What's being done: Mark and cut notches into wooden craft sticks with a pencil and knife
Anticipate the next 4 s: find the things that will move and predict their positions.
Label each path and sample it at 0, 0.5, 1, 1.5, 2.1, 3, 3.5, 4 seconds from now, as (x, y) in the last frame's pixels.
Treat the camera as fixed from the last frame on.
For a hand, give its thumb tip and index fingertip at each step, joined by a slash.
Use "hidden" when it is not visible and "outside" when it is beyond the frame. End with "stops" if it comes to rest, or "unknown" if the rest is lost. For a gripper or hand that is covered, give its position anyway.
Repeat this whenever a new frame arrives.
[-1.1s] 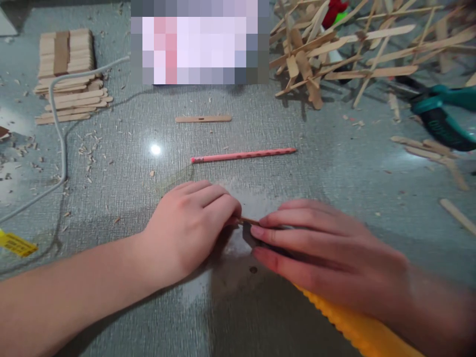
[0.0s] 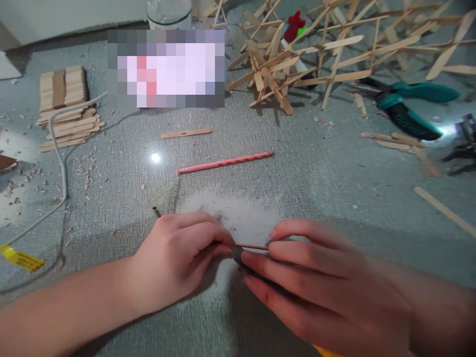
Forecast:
yellow and black utility knife: (318, 345) (289, 303) (318, 302) (359, 301) (350, 228) (321, 265) (312, 285) hidden
wooden craft stick: (244, 246) (246, 251) (254, 278) (231, 231) (232, 238) (225, 240) (225, 240) (223, 243)
left hand: (228, 243)/(231, 251) (230, 249)/(234, 256) (224, 280)/(238, 274) (225, 241)/(224, 242) (225, 257)/(250, 225) (218, 252)/(248, 220) (227, 257)/(248, 219) (228, 252)/(248, 219)
right hand: (249, 271)/(255, 288) (252, 276)/(255, 295) (254, 333)/(243, 328) (280, 245)/(269, 249) (298, 212)/(295, 224) (254, 246)/(250, 253) (249, 252)/(242, 256) unknown

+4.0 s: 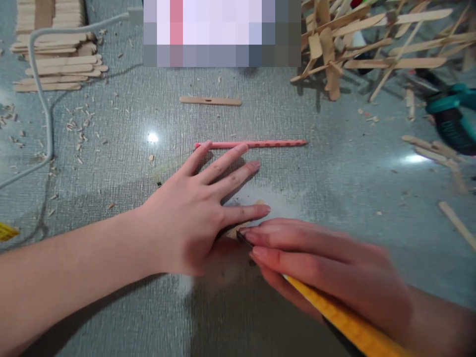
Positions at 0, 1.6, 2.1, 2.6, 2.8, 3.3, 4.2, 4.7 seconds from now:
yellow and black utility knife: hidden hidden (322, 313) (332, 300) (328, 307) (375, 280) (400, 270) (384, 278)
wooden craft stick: (234, 232) (237, 232) (237, 233) (238, 233) (237, 233) (245, 230) (255, 225) (251, 231)
left hand: (239, 242)/(267, 209) (243, 245)/(269, 210) (243, 245)/(268, 211) (246, 247)/(267, 210) (246, 247)/(268, 210) (239, 242)/(257, 215) (240, 224)/(240, 232) (238, 222)/(237, 234)

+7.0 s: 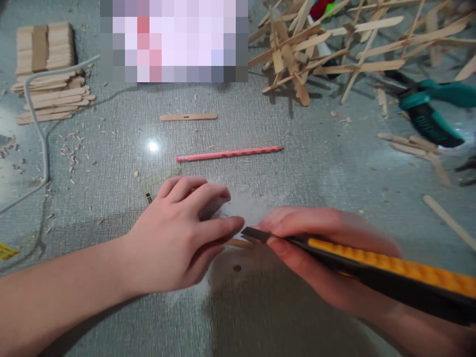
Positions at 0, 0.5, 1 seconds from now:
yellow and black utility knife: (357, 266) (362, 265) (348, 273)
wooden craft stick: (232, 242) (223, 233) (226, 236)
left hand: (222, 241)/(239, 227) (208, 241)/(227, 234) (220, 252)/(240, 214)
right hand: (269, 237)/(272, 242) (277, 239)/(282, 246) (262, 246)/(268, 258)

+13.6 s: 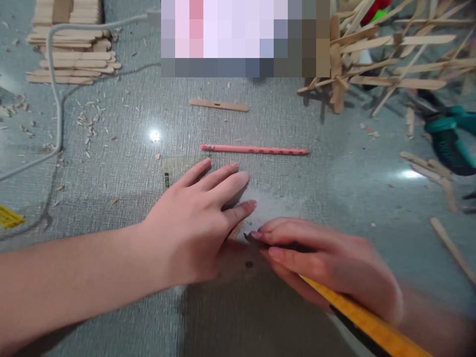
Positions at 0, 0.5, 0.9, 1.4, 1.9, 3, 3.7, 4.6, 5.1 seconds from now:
yellow and black utility knife: (338, 304) (388, 282) (409, 282) (420, 281) (413, 279) (399, 279) (403, 277) (393, 253) (313, 212)
wooden craft stick: (236, 231) (231, 230) (230, 238) (247, 229) (251, 226) (252, 226) (253, 232) (232, 222) (224, 214)
left hand: (245, 244)/(253, 209) (249, 243)/(244, 210) (236, 212)/(241, 219) (239, 208)/(237, 217) (239, 215)/(235, 224) (239, 208)/(233, 223) (237, 222)/(240, 231) (224, 213)/(206, 210) (197, 187)/(188, 168)
right hand: (262, 245)/(267, 265) (287, 255)/(298, 256) (295, 250)/(300, 251) (300, 246)/(308, 249) (300, 242)/(311, 248) (296, 240)/(303, 243) (300, 241)/(306, 244) (323, 203)/(313, 180) (280, 195)/(278, 166)

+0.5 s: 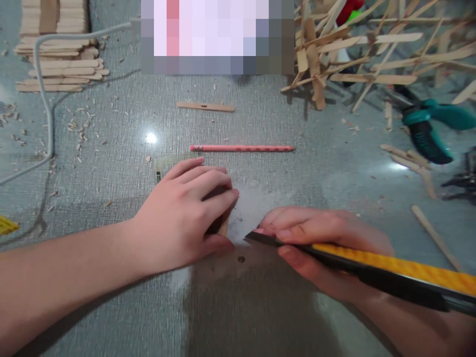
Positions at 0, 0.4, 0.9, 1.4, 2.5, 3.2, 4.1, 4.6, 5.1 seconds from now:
yellow and black utility knife: (361, 267) (377, 265) (387, 264) (382, 262) (370, 263) (373, 261) (368, 240) (299, 206) (282, 209)
wooden craft stick: (224, 227) (223, 235) (238, 226) (241, 223) (242, 222) (243, 228) (225, 220) (217, 212) (217, 212)
left hand: (240, 239)/(234, 207) (226, 210)/(232, 217) (228, 206)/(228, 215) (228, 213)/(226, 221) (228, 206)/(224, 220) (227, 219)/(230, 227) (216, 212)/(199, 209) (190, 188)/(181, 169) unknown
right hand: (274, 248)/(282, 247) (281, 243)/(284, 243) (285, 239)/(291, 241) (285, 234)/(293, 240) (281, 234)/(287, 236) (285, 233)/(289, 236) (301, 197)/(293, 176) (266, 191)/(263, 164) (268, 196)/(263, 169)

